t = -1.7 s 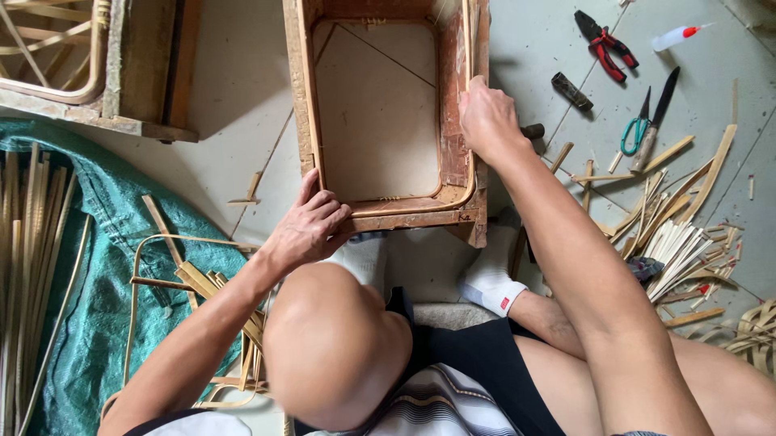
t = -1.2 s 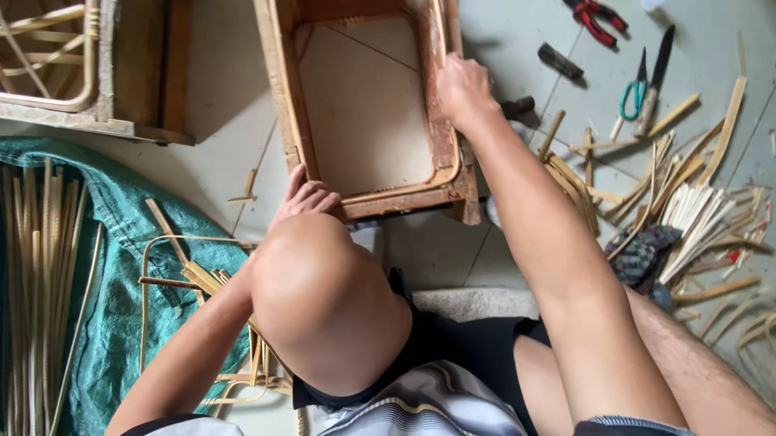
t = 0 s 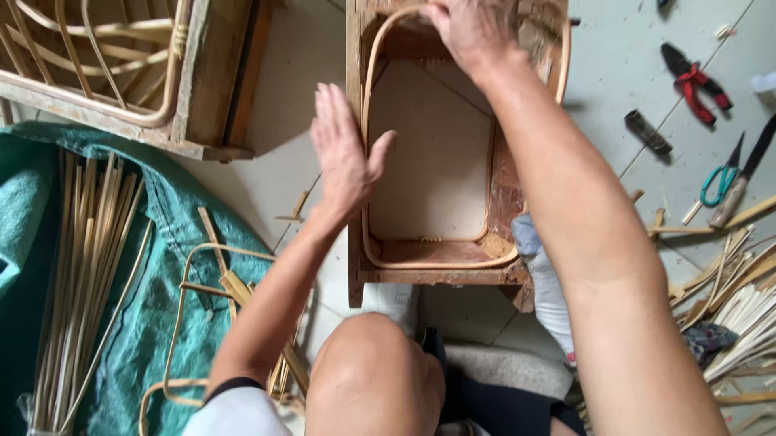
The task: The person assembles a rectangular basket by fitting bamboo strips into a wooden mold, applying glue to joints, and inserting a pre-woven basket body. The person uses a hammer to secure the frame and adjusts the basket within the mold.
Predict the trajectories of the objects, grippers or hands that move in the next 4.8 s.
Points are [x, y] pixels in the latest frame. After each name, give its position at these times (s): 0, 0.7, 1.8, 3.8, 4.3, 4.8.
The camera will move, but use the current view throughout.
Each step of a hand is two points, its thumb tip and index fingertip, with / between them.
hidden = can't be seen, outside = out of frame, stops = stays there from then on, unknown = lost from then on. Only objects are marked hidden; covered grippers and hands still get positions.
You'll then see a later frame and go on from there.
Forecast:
left hand: [386, 147]/[333, 99] [379, 39]/[351, 20] [370, 36]/[352, 9] unknown
right hand: [422, 16]/[436, 17] [418, 20]/[426, 17] [441, 14]/[442, 19] [560, 81]/[583, 54] [550, 100]/[576, 62] [540, 114]/[591, 74]

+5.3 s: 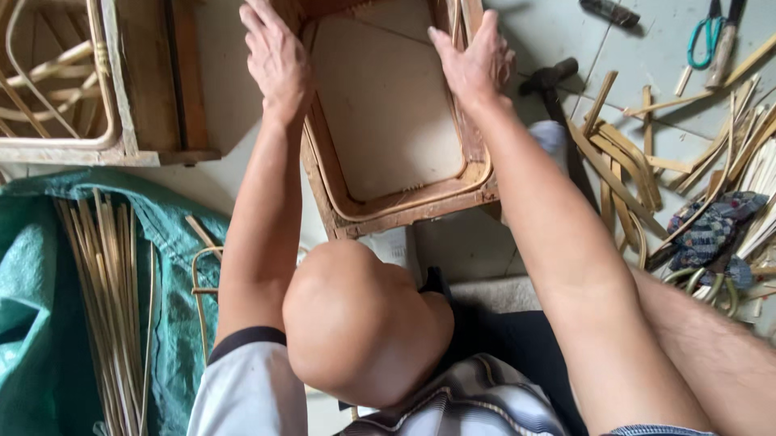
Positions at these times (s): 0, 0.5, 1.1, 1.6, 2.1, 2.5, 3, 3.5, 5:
rectangular wooden mold: [390, 97] [392, 99] [383, 88] [382, 104] [383, 95] [380, 94] [375, 84] [366, 83] [367, 113]
rectangular bamboo rim hoop: [388, 91] [389, 92] [383, 83] [377, 99] [377, 84] [375, 86] [375, 86] [363, 80] [364, 104]
left hand: [274, 42]/outside [282, 43]/outside outside [293, 24]/outside [278, 11]/outside outside outside outside outside
right hand: [434, 44]/[480, 32] [447, 55]/[476, 44] [428, 37]/outside outside outside outside outside outside [272, 141]/[303, 111]

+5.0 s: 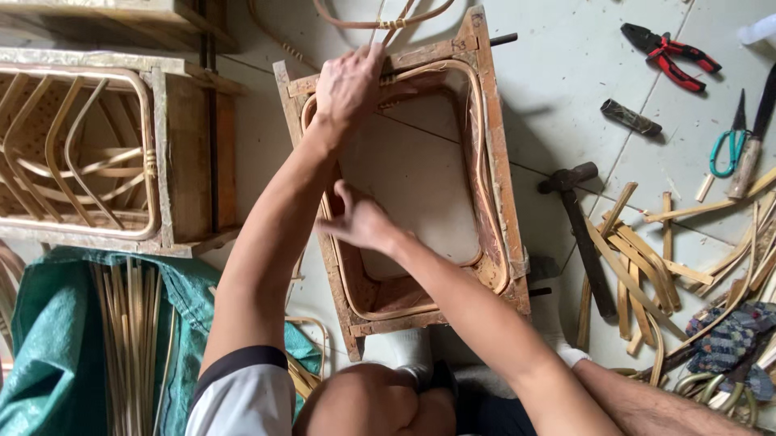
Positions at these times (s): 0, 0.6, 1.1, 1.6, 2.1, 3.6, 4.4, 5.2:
rectangular wooden mold: [406, 191] [406, 180] [388, 195] [394, 197] [406, 183] stops
left hand: [415, 83]/[378, 50] [403, 80]/[398, 37] [473, 232]/[491, 175] [479, 232]/[495, 169] [421, 64]/[390, 40] [409, 80]/[431, 41] [415, 78]/[434, 44] [398, 90]/[372, 40]
right hand: [315, 228]/[343, 187] [326, 210]/[330, 202] [320, 222]/[314, 212] [335, 229]/[327, 218] [469, 153]/[508, 147] [465, 38]/[448, 47] [470, 42]/[454, 45] [464, 142]/[527, 92]

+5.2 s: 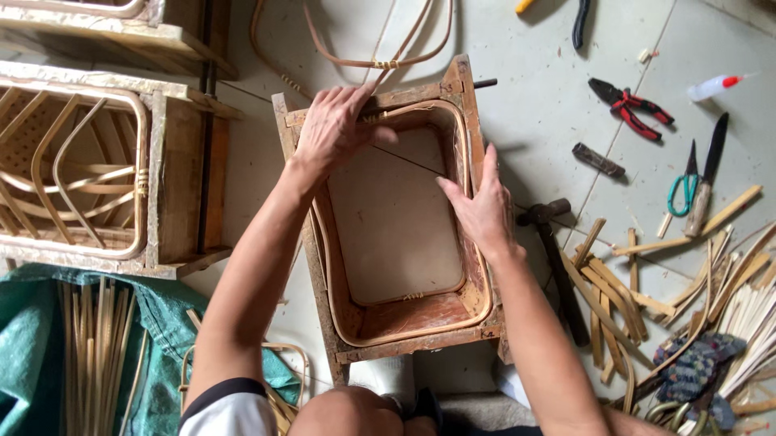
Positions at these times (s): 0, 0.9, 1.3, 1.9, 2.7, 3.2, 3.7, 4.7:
rectangular wooden mold: [394, 220] [402, 219] [399, 222] [391, 225] [393, 245] [387, 239] [400, 233] [400, 233]
rectangular bamboo rim hoop: [394, 223] [402, 222] [399, 223] [392, 228] [396, 241] [381, 236] [387, 234] [393, 234]
small glue bottle with red cap: [712, 87] [712, 87] [712, 87] [712, 87] [734, 114] [481, 127] [405, 127] [378, 124]
left hand: [386, 133]/[365, 88] [360, 134]/[369, 119] [370, 123]/[365, 118] [373, 129]/[371, 118] [358, 148]/[351, 122] [357, 146]/[353, 136] [371, 153]/[367, 152] [372, 149]/[371, 145]
right hand: [445, 182]/[501, 141] [396, 120]/[390, 88] [395, 120]/[389, 87] [418, 140]/[424, 105] [722, 98]/[734, 106] [483, 142]/[485, 116] [417, 146]/[408, 110] [393, 131]/[378, 108]

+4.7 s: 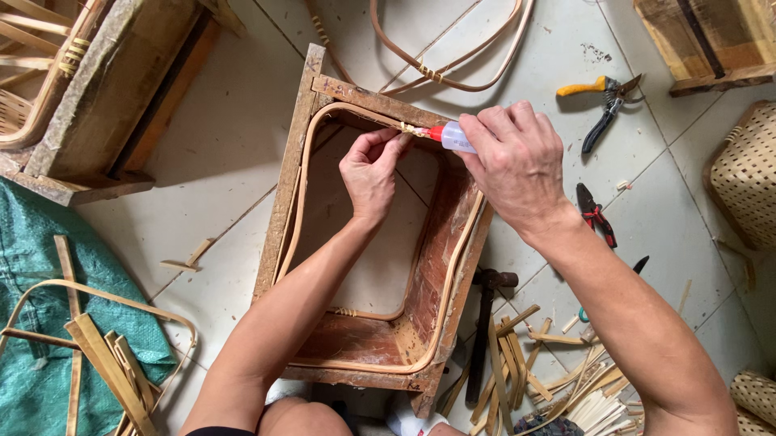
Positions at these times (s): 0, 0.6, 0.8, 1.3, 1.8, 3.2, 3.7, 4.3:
small glue bottle with red cap: [455, 136] [506, 136] [571, 137] [526, 176] stops
left hand: [399, 137]/[398, 131] [397, 139]/[397, 133] [398, 137]/[398, 132] [401, 134]/[398, 125] [401, 137]/[402, 129] [397, 139]/[397, 132] [395, 149]/[400, 135] [392, 137]/[412, 118]
right hand: [457, 147]/[464, 117] [504, 153]/[516, 125] [544, 144]/[557, 138] [541, 187]/[558, 175] [409, 133]/[398, 123] [420, 147]/[422, 138] [431, 139]/[438, 112] [407, 146]/[405, 133]

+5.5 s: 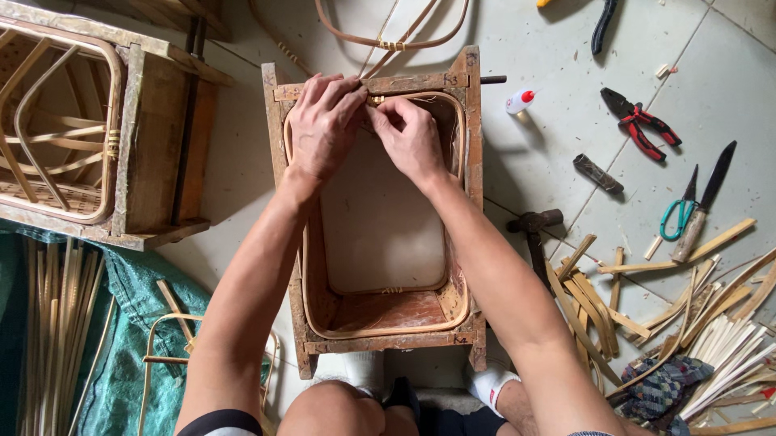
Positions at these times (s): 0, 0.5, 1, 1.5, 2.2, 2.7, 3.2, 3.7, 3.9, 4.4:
rectangular wooden mold: [378, 212] [378, 216] [378, 213] [380, 209] [380, 211] [383, 222] [385, 211] [383, 208] [382, 207] [383, 195]
rectangular bamboo rim hoop: [378, 214] [378, 218] [378, 215] [380, 211] [380, 213] [381, 225] [384, 214] [383, 209] [380, 209] [382, 195]
left hand: [360, 110]/[363, 89] [358, 118]/[373, 90] [364, 114]/[372, 92] [362, 112]/[370, 92] [360, 113]/[369, 85] [365, 120]/[364, 83] [357, 145]/[336, 77] [319, 202]/[269, 183] [307, 197]/[279, 189] [364, 184]/[364, 164]
right hand: [372, 113]/[377, 115] [373, 107]/[372, 124] [374, 122]/[370, 126] [372, 116]/[368, 119] [376, 97]/[367, 123] [434, 200]/[506, 162] [451, 199]/[478, 199] [456, 190]/[474, 191] [455, 188]/[475, 189] [471, 189]/[508, 160]

